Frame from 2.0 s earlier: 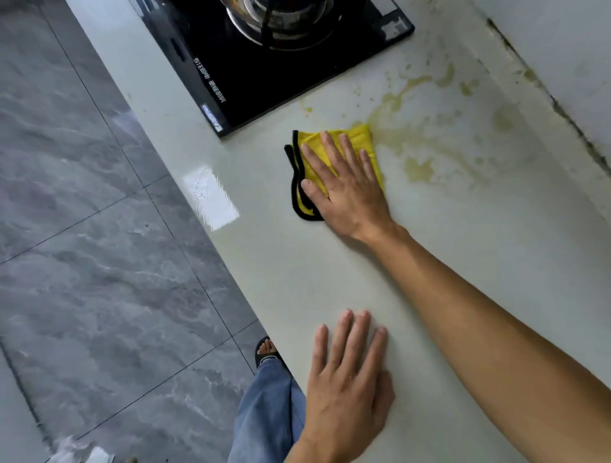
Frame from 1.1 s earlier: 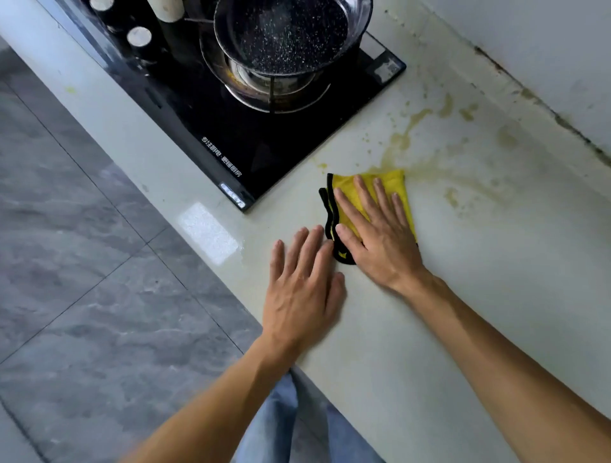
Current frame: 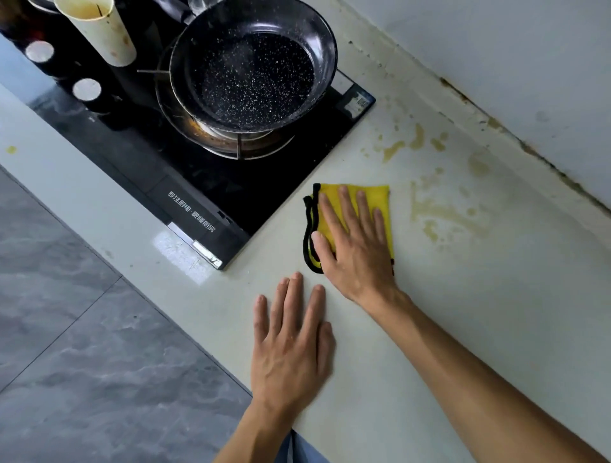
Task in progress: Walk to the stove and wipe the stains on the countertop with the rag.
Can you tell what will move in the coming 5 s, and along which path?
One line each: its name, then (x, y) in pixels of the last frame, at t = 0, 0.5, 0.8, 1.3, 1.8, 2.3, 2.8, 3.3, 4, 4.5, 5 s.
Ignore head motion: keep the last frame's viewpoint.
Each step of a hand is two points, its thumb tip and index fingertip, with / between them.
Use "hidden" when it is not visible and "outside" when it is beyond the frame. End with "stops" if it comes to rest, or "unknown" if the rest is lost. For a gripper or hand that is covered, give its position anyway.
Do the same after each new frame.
yellow rag with black trim: (349, 226) (401, 260) (414, 223) (426, 223) (449, 226) (478, 221) (495, 246) (462, 177) (434, 174) (438, 196) (513, 115)
left hand: (320, 321)/(311, 287) (321, 323)/(312, 286) (321, 323)/(311, 286) (321, 327)/(312, 287) (321, 326)/(315, 286) (322, 324)/(313, 286) (376, 280)/(371, 247) stops
right hand: (317, 235)/(326, 197) (373, 267)/(381, 229) (387, 227)/(405, 195) (399, 224)/(416, 193) (422, 225)/(441, 196) (452, 218)/(469, 192) (469, 247)/(479, 216) (438, 173)/(459, 148) (411, 177)/(420, 145) (421, 158)/(438, 156) (497, 110)/(525, 115)

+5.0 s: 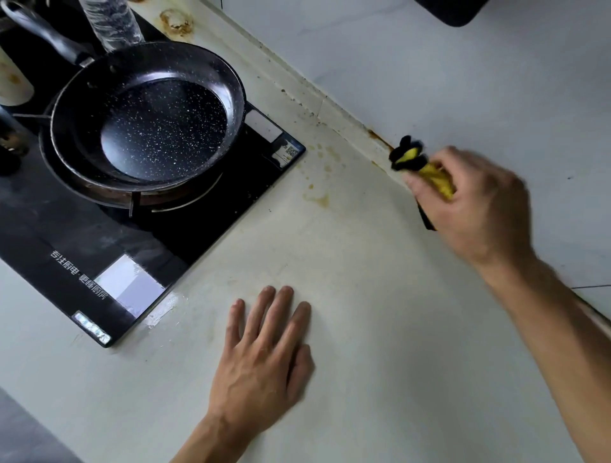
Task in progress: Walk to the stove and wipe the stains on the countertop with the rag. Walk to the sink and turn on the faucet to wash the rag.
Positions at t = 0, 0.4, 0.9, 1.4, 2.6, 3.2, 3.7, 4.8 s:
yellow rag with black trim: (425, 177) (371, 248) (343, 185) (353, 184) (334, 197) (302, 300) outside outside
left hand: (299, 347)/(298, 306) (300, 346)/(298, 307) (300, 348)/(299, 307) (300, 347)/(300, 307) (300, 344)/(297, 307) (279, 390)/(285, 365) outside outside
right hand: (409, 172)/(437, 177) (359, 246)/(354, 221) (323, 179)/(350, 151) (338, 195)/(337, 152) (307, 204)/(327, 169) (283, 301)/(280, 271) outside outside

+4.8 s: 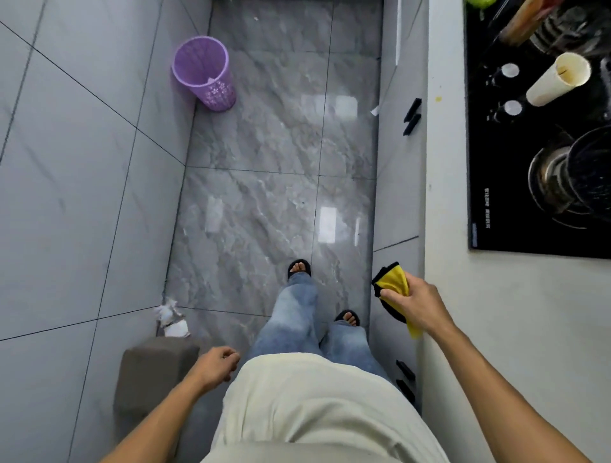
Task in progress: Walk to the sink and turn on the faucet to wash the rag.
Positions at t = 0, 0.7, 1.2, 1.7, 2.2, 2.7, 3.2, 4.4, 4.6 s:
yellow rag with black trim: (394, 291) (385, 238) (361, 93) (330, 15) outside outside outside outside outside
left hand: (234, 358)/(235, 368) (252, 174)/(257, 179) (225, 151)/(229, 158) (210, 65)/(213, 70) outside outside outside outside outside
right hand: (381, 292)/(390, 292) (377, 239)/(382, 240) (354, 93)/(361, 97) (325, 16)/(329, 17) (349, 4)/outside outside outside outside outside

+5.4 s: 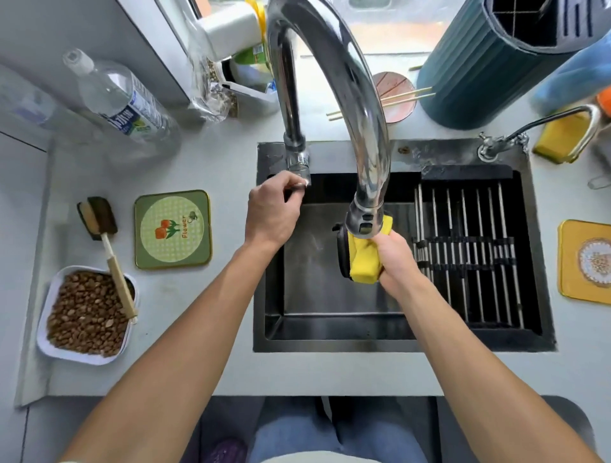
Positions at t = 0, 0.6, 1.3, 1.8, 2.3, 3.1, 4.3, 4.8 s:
yellow rag with black trim: (363, 251) (360, 258) hidden hidden (352, 261) (349, 260) (354, 277) (354, 260)
left hand: (299, 186)/(303, 182) (353, 243)/(349, 243) unknown

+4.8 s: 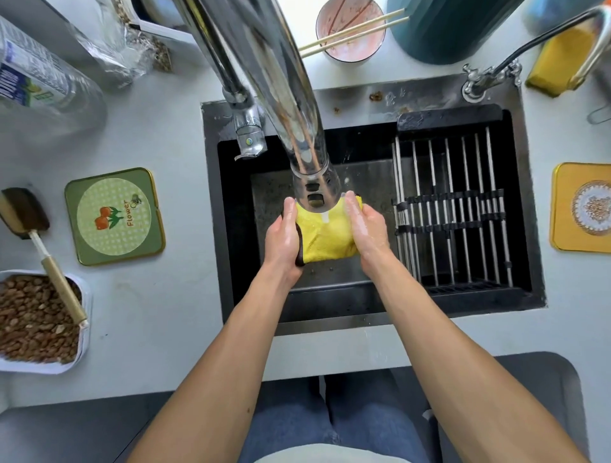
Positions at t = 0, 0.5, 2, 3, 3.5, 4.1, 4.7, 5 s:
yellow rag with black trim: (327, 232) (314, 226) (327, 242) (340, 240) (329, 235) (330, 234) (344, 219) (355, 209)
left hand: (296, 203)/(309, 211) (349, 236)/(352, 225) (302, 214)/(310, 230) (330, 202)/(342, 217) (315, 208)/(327, 220) (341, 228)/(334, 230) (299, 235)/(301, 234) (329, 265)/(305, 263)
right hand: (348, 191)/(338, 214) (343, 193)/(312, 211) (328, 202)/(314, 220) (345, 198)/(330, 212) (353, 185)/(332, 205) (345, 206)/(322, 219) (383, 211)/(367, 201) (381, 200)/(354, 195)

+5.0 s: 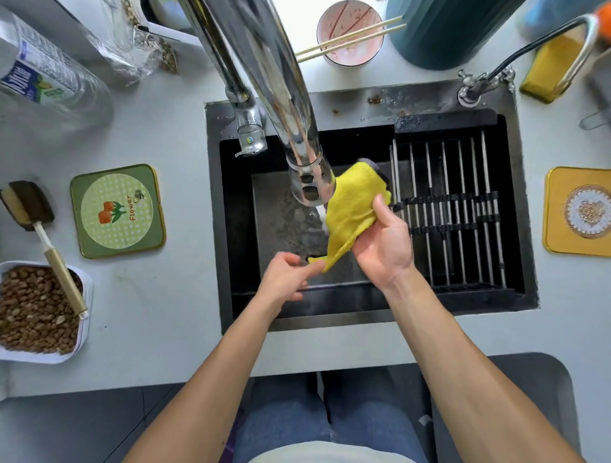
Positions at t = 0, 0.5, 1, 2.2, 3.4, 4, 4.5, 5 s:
yellow rag with black trim: (351, 208) (343, 223) (320, 239) (328, 221) (320, 235) (328, 227) (332, 220) (331, 228)
left hand: (326, 263)/(303, 260) (333, 236)/(337, 218) (306, 233)/(299, 221) (306, 200)/(313, 205) (299, 211)/(302, 219) (300, 201)/(305, 216) (358, 237)/(367, 223) (299, 205)/(308, 214)
right hand: (376, 199)/(351, 194) (347, 204)/(343, 193) (351, 225)/(346, 201) (360, 179)/(342, 192) (327, 190)/(306, 214) (357, 186)/(341, 207) (351, 195)/(328, 217) (344, 211)/(329, 213)

